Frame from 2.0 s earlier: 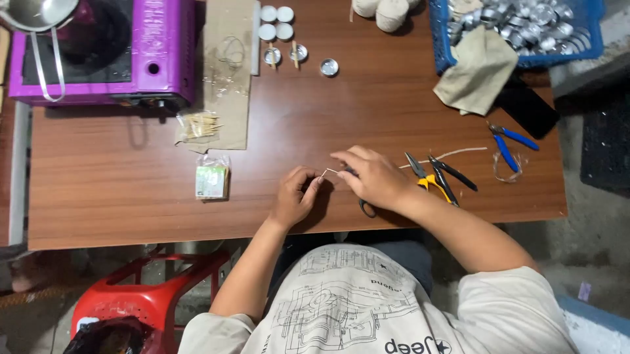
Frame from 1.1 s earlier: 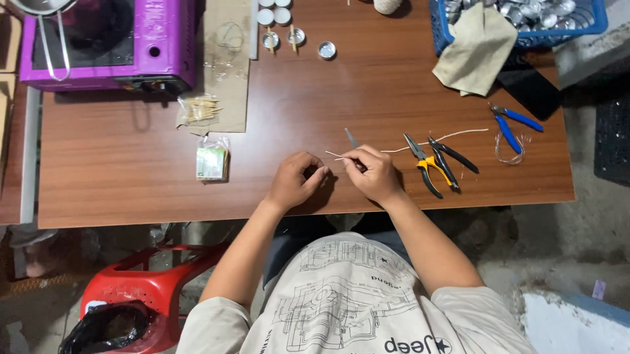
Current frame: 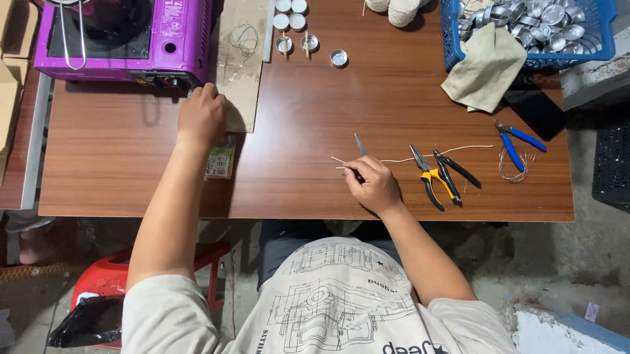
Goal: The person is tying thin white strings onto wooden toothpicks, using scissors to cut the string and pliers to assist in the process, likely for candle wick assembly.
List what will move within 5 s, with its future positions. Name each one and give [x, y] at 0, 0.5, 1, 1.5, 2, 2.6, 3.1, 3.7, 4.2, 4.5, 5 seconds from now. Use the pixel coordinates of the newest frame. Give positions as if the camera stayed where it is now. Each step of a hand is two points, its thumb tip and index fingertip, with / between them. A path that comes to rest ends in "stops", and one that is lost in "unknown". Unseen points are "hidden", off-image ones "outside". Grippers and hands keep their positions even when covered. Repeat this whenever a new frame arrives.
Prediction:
pair of wooden toothpicks: hidden hidden hidden hidden hidden hidden [228, 84] [311, 143] [311, 154] [322, 164] [332, 173]
left hand: [221, 106]/[220, 106] [224, 98]/[224, 97] [225, 102]/[225, 92] [215, 101]/[214, 100] [216, 104]/[221, 98] [218, 100]/[215, 98] [220, 73]/[222, 72] [314, 147]/[324, 142] [313, 161]/[324, 157] [323, 168]/[334, 158] [335, 177]/[343, 171]

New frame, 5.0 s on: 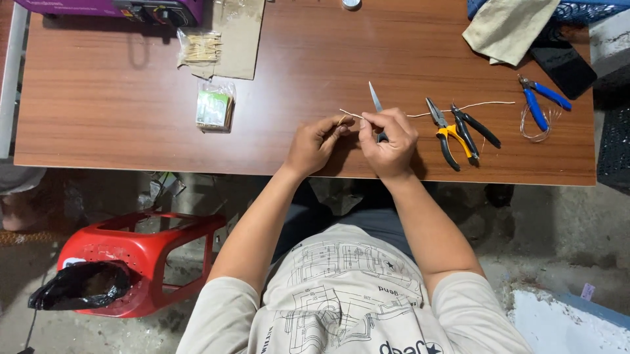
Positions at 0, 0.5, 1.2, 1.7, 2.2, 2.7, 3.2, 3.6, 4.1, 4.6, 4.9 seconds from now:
short white string piece: [356, 116] [354, 119] [351, 121] [353, 123] [356, 122] [356, 124] [354, 128] stops
pair of wooden toothpicks: [341, 122] [342, 120] [346, 124] [350, 124] [353, 126] [352, 124] [351, 129] stops
left hand: [344, 127]/[354, 119] [339, 128]/[348, 118] [340, 130]/[350, 118] [350, 131]/[356, 118] [344, 135]/[355, 126] [347, 130]/[354, 131] [351, 131]/[356, 132] [346, 130]/[356, 137] [350, 140]/[354, 141] stops
right hand: [364, 119]/[362, 115] [359, 122]/[358, 123] [355, 123]/[354, 122] [357, 125]/[355, 124] [358, 129]/[359, 129] [361, 128]/[363, 114] [353, 132]/[352, 121] [354, 132]/[350, 129] [356, 131]/[354, 135] [359, 137]/[360, 140] [360, 133]/[358, 122]

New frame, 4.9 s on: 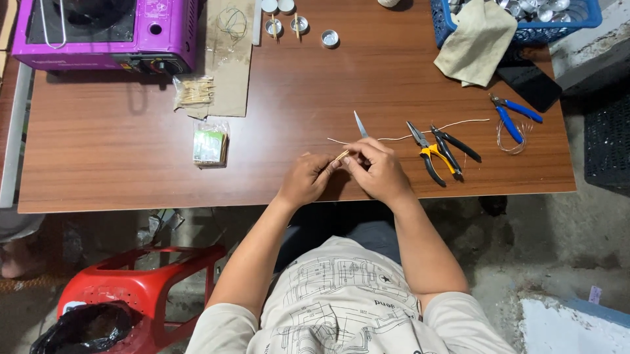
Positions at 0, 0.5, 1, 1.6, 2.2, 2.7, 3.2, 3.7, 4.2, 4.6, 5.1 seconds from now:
short white string piece: [343, 157] [339, 153] [340, 155] [339, 157] [340, 157] [342, 159] [345, 161] [355, 155] [354, 153] [354, 160] [352, 161]
right hand: [348, 158]/[344, 149] [343, 152]/[343, 151] [341, 160]/[343, 160] [337, 158]/[336, 149] [341, 155]/[338, 157] [343, 158]/[341, 162] [346, 161]/[344, 169] [359, 159]/[355, 166] [358, 158]/[353, 165] [356, 162]/[353, 170] [354, 163]/[354, 175]

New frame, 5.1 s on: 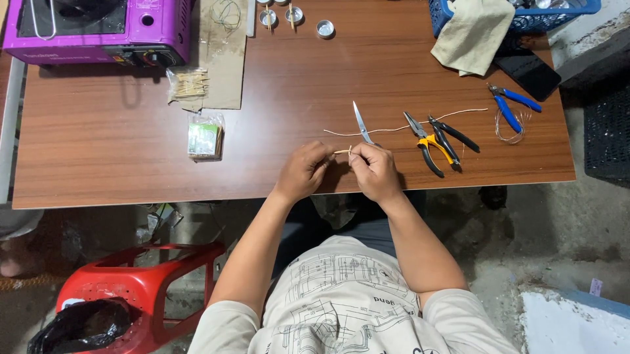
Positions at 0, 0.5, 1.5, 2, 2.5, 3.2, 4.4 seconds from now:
short white string piece: [349, 151] [349, 154] [346, 145] [344, 143] [340, 145] [333, 149] [339, 163]
left hand: [329, 159]/[338, 156] [330, 158]/[338, 157] [332, 155]/[340, 155] [332, 152]/[339, 152] [331, 151]/[339, 152] [330, 150]/[337, 153] [335, 163]/[340, 169]
right hand: [352, 154]/[352, 166] [353, 158]/[351, 170] [346, 151]/[348, 133] [342, 145]/[347, 141] [340, 144]/[343, 144] [332, 146]/[330, 149] [339, 158]/[340, 156]

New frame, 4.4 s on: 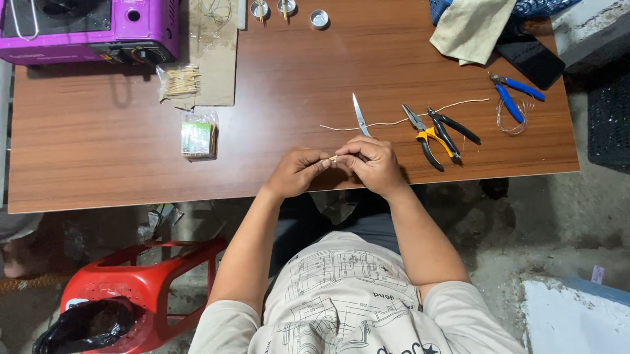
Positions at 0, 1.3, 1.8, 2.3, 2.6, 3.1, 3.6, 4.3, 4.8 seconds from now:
left hand: [331, 160]/[337, 166] [330, 151]/[333, 159] [327, 153]/[329, 157] [328, 153]/[331, 157] [328, 153]/[329, 157] [328, 155]/[328, 160] [326, 154]/[326, 159] [322, 149]/[326, 154] [327, 154]/[329, 160]
right hand: [335, 155]/[336, 153] [335, 152]/[336, 152] [336, 151]/[337, 150] [395, 141]/[397, 140] [420, 141]/[404, 146] [548, 126]/[519, 129] [599, 151]/[573, 143] [342, 153]/[337, 151] [336, 156]/[328, 147]

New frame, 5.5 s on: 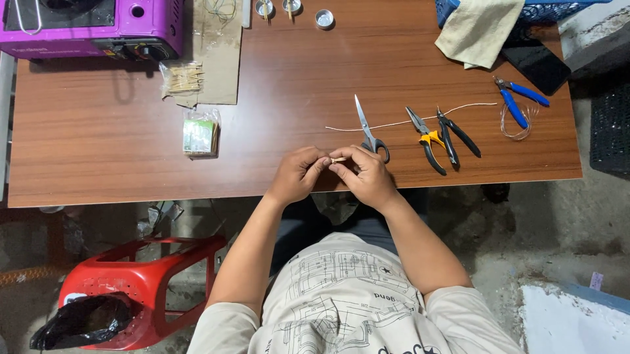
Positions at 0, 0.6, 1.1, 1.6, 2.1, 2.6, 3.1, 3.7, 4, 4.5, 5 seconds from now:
short white string piece: [332, 161] [332, 162] [337, 170] [336, 171] [326, 172] [325, 172] [333, 164] [335, 165] [339, 163] [344, 168] [334, 162]
pair of wooden toothpicks: [337, 159] [336, 159] [341, 169] [341, 171] [330, 172] [328, 170] [335, 162] [337, 164] [340, 163] [344, 163] [334, 159]
left hand: [325, 156]/[330, 164] [327, 156]/[329, 166] [335, 163]/[334, 177] [334, 167]/[336, 172] [324, 163]/[324, 157] [318, 169]/[323, 164] [330, 173]/[334, 175] [340, 174]/[341, 168] [342, 175]/[340, 165] [342, 174]/[340, 169] [338, 168]/[334, 162]
right hand: [332, 163]/[330, 155] [336, 159]/[335, 160] [342, 165]/[339, 169] [343, 169]/[339, 170] [335, 168]/[330, 170] [332, 168]/[326, 169] [341, 162]/[338, 164] [344, 165]/[340, 166] [345, 161]/[346, 164] [346, 162]/[349, 168] [340, 164]/[342, 155]

